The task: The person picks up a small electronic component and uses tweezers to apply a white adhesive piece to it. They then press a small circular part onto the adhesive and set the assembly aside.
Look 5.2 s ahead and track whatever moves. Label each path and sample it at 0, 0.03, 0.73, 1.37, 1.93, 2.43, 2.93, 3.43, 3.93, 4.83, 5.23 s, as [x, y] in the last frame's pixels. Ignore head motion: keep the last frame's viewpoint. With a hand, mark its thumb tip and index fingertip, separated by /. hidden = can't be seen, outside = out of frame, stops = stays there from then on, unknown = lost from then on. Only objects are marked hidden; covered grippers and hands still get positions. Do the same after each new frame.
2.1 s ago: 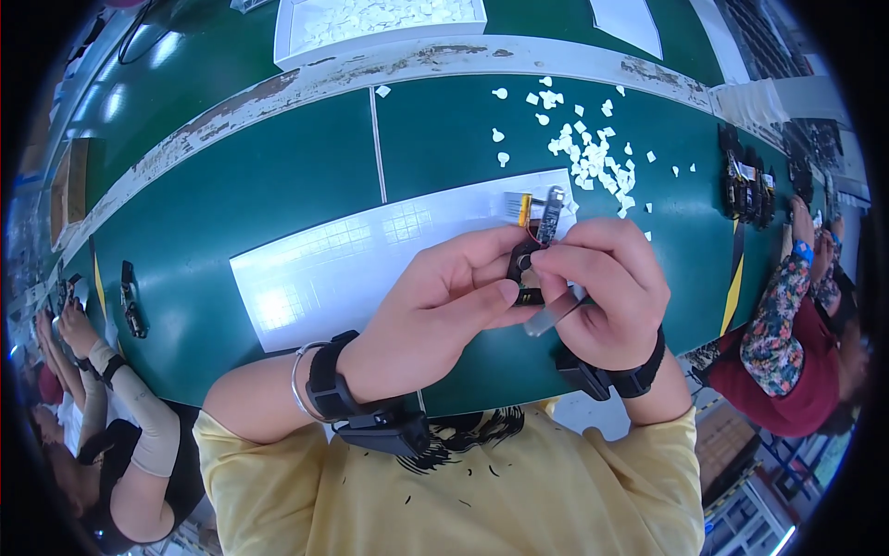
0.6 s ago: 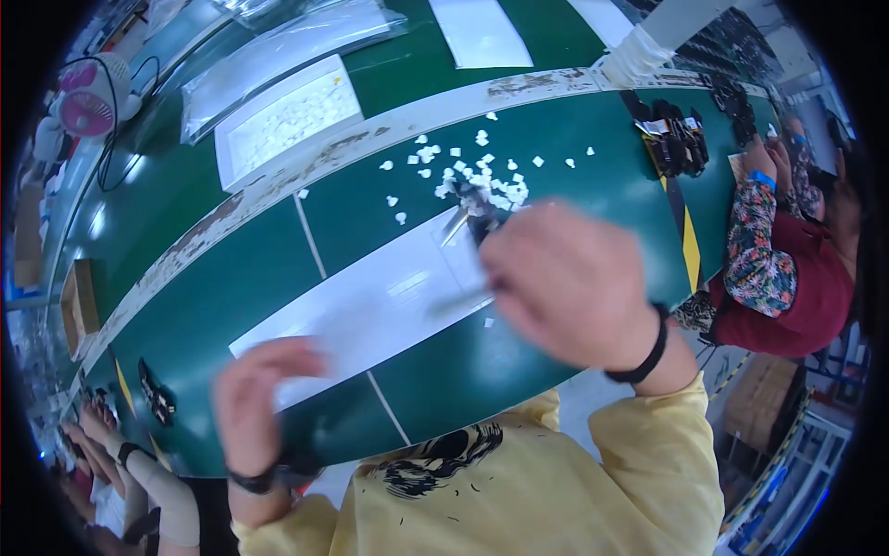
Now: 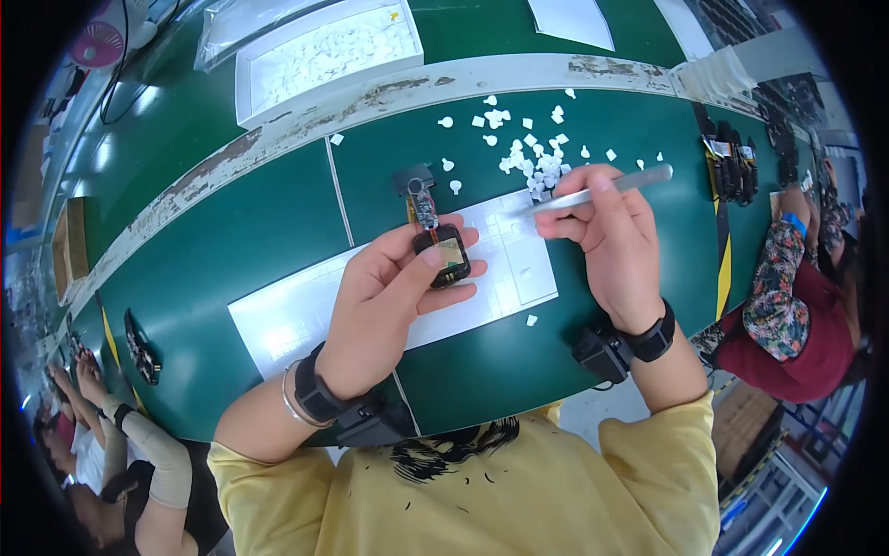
metal tweezers: [594, 192] [586, 194] [571, 274] [576, 276] [576, 291] [564, 316] [549, 317] [639, 236] [562, 328] [570, 276] [552, 321]
black casing with circuit board and battery: [440, 250] [436, 248] [420, 277] [447, 291] [432, 301] [425, 299] [424, 298] [446, 349] [344, 408] [341, 390] [374, 360]
left hand: [430, 248]/[455, 224] [429, 250]/[454, 223] [458, 286]/[479, 221] [472, 288]/[489, 221] [475, 288]/[492, 220] [471, 286]/[489, 221] [467, 287]/[490, 219] [469, 297]/[492, 237] [452, 272]/[475, 275] [467, 286]/[483, 268] [469, 307]/[496, 255]
right hand: [590, 179]/[559, 192] [585, 181]/[558, 190] [550, 284]/[574, 267] [543, 287]/[567, 270] [546, 300]/[568, 280] [531, 308]/[551, 295] [526, 314]/[536, 313] [575, 241]/[552, 222] [504, 296]/[496, 299] [498, 287]/[493, 273] [503, 279]/[495, 274]

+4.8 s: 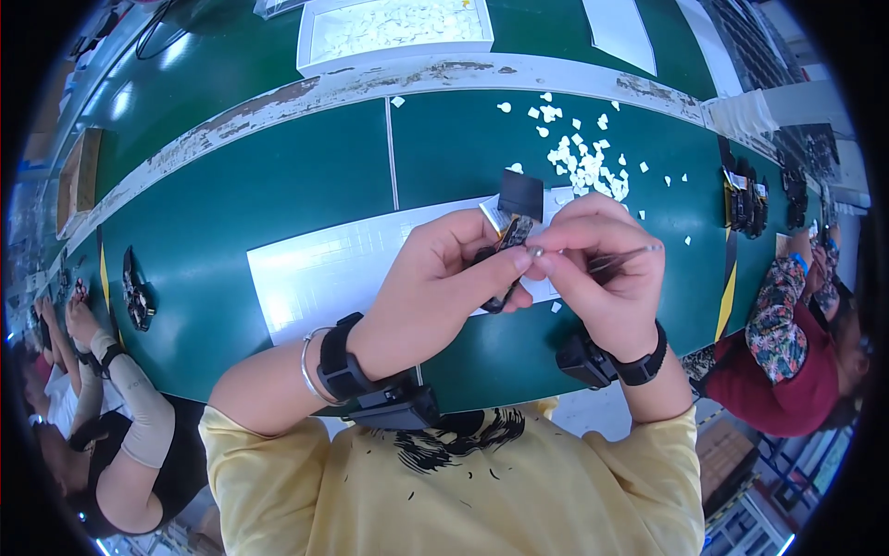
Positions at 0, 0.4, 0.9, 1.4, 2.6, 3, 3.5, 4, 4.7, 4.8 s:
metal tweezers: [611, 260] [589, 301] [591, 282] [717, 235] [586, 339] [643, 266] [632, 274] [631, 259] [616, 267] [612, 280]
black casing with circuit board and battery: [500, 271] [520, 253] [514, 263] [186, 228] [118, 313] hidden hidden hidden hidden hidden
black casing with circuit board and battery: hidden hidden hidden [742, 212] [575, 247] [514, 229] [512, 232] [520, 242] [525, 245] [527, 245]
white adhesive piece: hidden hidden hidden hidden hidden hidden hidden [535, 252] [510, 240] [509, 238]
left hand: [516, 255]/[530, 243] [514, 276]/[543, 233] [492, 249]/[522, 243] [175, 244]/[182, 228] [560, 243]/[587, 242] [511, 231]/[528, 207] [507, 238]/[526, 207] [506, 263]/[535, 207] [517, 277]/[539, 204] [516, 274]/[539, 203]
right hand: [543, 263]/[542, 247] [544, 258]/[544, 248] [549, 268]/[567, 241] [718, 230]/[733, 225] [596, 318]/[596, 294] [650, 251]/[622, 266] [603, 279]/[609, 264] [618, 264]/[626, 247] [580, 267]/[598, 252] [571, 278]/[589, 265]

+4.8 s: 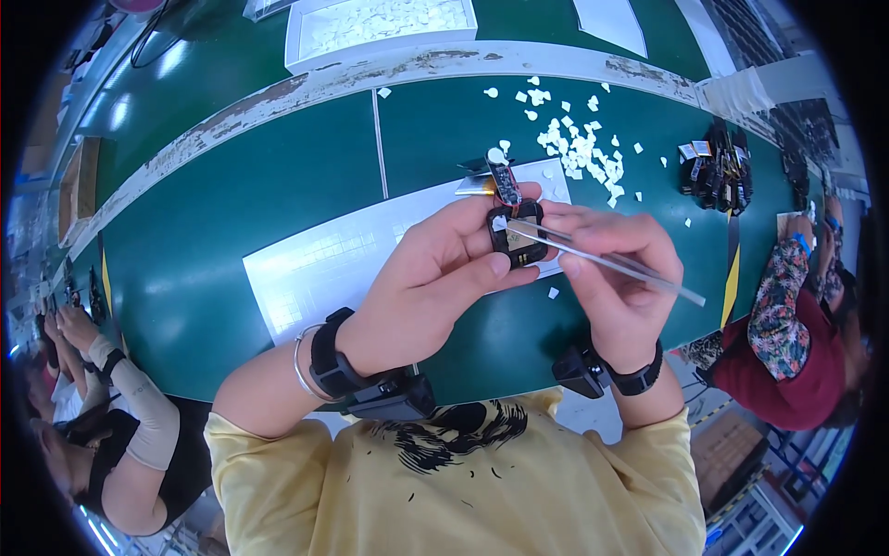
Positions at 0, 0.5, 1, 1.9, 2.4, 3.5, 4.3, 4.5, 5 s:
metal tweezers: [606, 261] [590, 288] [563, 306] [600, 280] [586, 292] [590, 248] hidden hidden hidden
black casing with circuit board and battery: [517, 229] [524, 232] [518, 224] [524, 232] [521, 235] [495, 257] stops
left hand: [506, 259]/[528, 186] [508, 261]/[534, 185] [507, 257]/[525, 176] [510, 261]/[534, 184] [504, 258]/[533, 182] [503, 229]/[522, 224] [509, 236]/[527, 234] [513, 242]/[529, 237] [516, 250]/[534, 240]
right hand: [564, 261]/[580, 246] [557, 278]/[570, 267] [547, 276]/[550, 275] [565, 274]/[578, 266] [557, 282]/[563, 283] [554, 234]/[542, 219] [535, 239]/[537, 224] [540, 241]/[543, 232] [540, 244]/[547, 231]

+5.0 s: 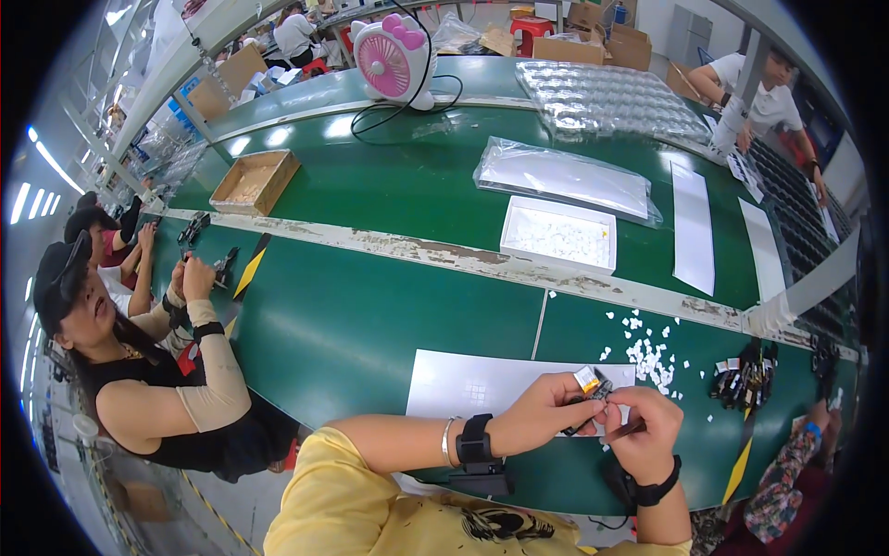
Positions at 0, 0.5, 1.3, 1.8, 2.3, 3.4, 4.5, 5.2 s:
metal tweezers: hidden [655, 409] [655, 377] [639, 427] [613, 437] [612, 392] [594, 384] [589, 381]
black casing with circuit board and battery: [586, 406] [585, 400] [582, 397] [598, 411] [600, 405] [590, 382] [595, 369] [596, 366]
left hand: [597, 405]/[607, 404] [591, 400]/[599, 400] [586, 397]/[595, 394] [588, 405]/[613, 389] [587, 416]/[613, 398] [585, 375]/[601, 374] [582, 378]/[595, 356] [584, 373]/[597, 354]
right hand: [611, 406]/[617, 397] [636, 391]/[637, 392] [631, 383]/[633, 380] [608, 410]/[611, 400] [615, 405]/[616, 399] [612, 399]/[612, 397] [598, 392]/[594, 406] [595, 392]/[595, 399]

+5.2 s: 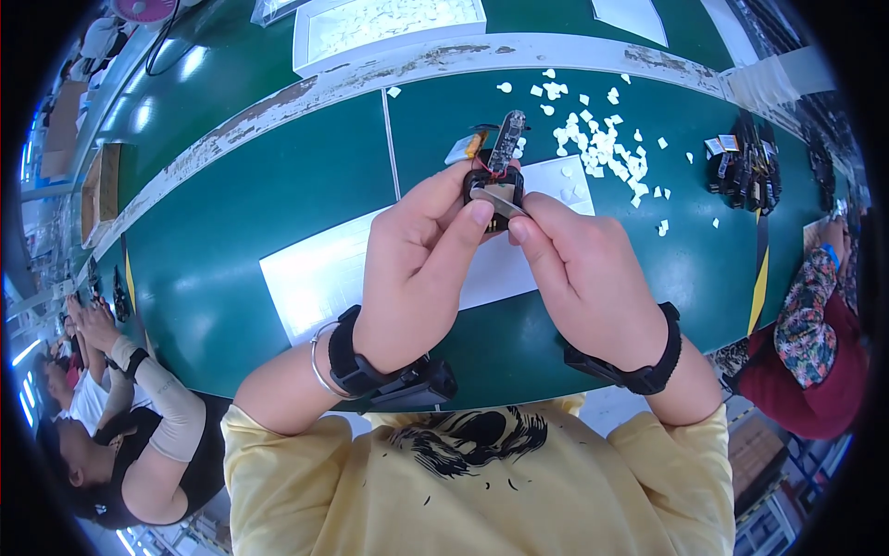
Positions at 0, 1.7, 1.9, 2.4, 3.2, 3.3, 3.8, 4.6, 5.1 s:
metal tweezers: [506, 207] [735, 134] [702, 239] [685, 238] [648, 251] [642, 262] [642, 276] [593, 332] [668, 290]
black casing with circuit board and battery: [495, 188] [171, 281] stops
black casing with circuit board and battery: hidden [733, 154] [703, 251] [512, 237] [518, 234] [536, 248] [549, 264] [540, 256] [548, 258]
white adhesive piece: hidden hidden hidden hidden [564, 262] [544, 266] [535, 259] [518, 244] [571, 248]
left hand: [483, 203]/[500, 158] [147, 281]/[130, 268] [380, 296]/[443, 281] [518, 235]/[536, 221] [505, 248]/[530, 207] [510, 264]/[540, 212] [524, 292]/[556, 221] [517, 281]/[548, 210] [523, 284]/[555, 206]
right hand: [521, 226]/[529, 234] [732, 170]/[746, 168] [695, 244]/[710, 226] [674, 238]/[643, 238] [630, 255]/[641, 242] [624, 265]/[639, 249] [612, 288]/[641, 266] [564, 311]/[572, 318] [629, 298]/[642, 281]

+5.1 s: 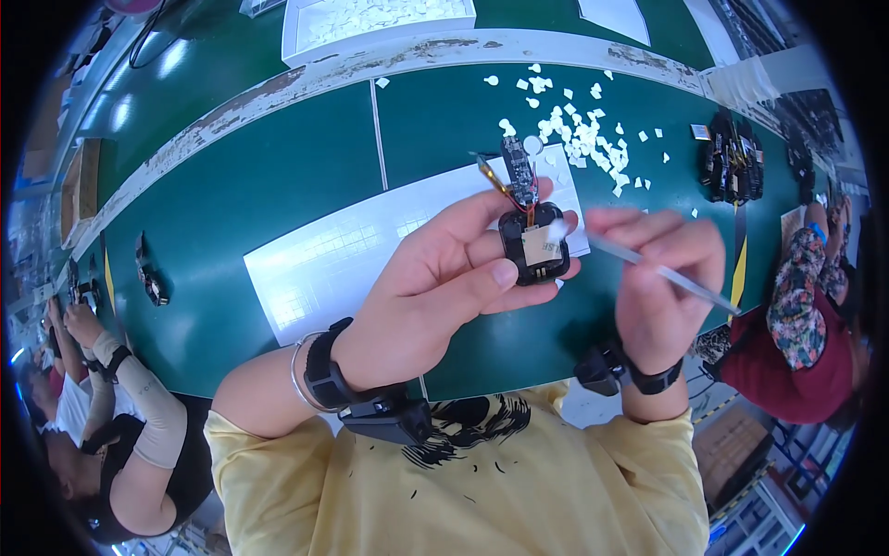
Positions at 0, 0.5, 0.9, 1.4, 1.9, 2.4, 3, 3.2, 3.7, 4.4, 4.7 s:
metal tweezers: [653, 268] [610, 219] [619, 263] [610, 296] [593, 289] [622, 227] [610, 237] [603, 244] [598, 264] [547, 277] [533, 242]
black casing with circuit board and battery: [535, 240] [499, 284] [494, 277] [491, 274] [507, 274] [505, 266] [525, 269] [525, 271] [529, 259] [526, 245] [522, 225]
left hand: [512, 266]/[540, 191] [509, 244]/[532, 249] [506, 243]/[523, 246] [501, 236]/[525, 231] [495, 237]/[529, 229] [492, 225]/[524, 224] [501, 265]/[531, 247] [505, 266]/[534, 259] [507, 258]/[540, 237] [513, 253]/[543, 230] [509, 251]/[525, 220]
right hand: [615, 277]/[627, 261] [543, 233]/[554, 197] [538, 259]/[558, 230] [542, 256]/[557, 238] [560, 234]/[567, 226] [544, 231]/[544, 213] [536, 245]/[533, 225] [535, 248]/[533, 228] [552, 250]/[550, 238] [550, 248]/[546, 242] [546, 233]/[559, 232]

